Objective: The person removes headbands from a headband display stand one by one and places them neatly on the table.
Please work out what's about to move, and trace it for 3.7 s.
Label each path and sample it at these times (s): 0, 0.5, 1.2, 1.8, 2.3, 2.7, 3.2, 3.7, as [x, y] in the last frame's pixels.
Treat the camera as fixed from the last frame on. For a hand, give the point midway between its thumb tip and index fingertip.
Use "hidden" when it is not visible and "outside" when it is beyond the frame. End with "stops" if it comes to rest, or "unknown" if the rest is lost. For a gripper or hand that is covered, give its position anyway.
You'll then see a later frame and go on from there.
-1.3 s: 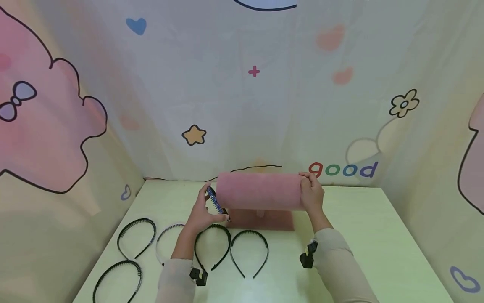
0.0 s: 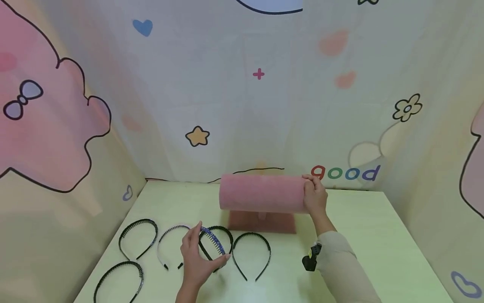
blue and black toothed headband: [213, 242] [204, 252] [186, 261] [173, 266] [169, 270] [168, 279] [165, 284] [165, 283]
left hand: [219, 231] [212, 239] [194, 252] [181, 258] [177, 261] [178, 269] [174, 274] [176, 270]

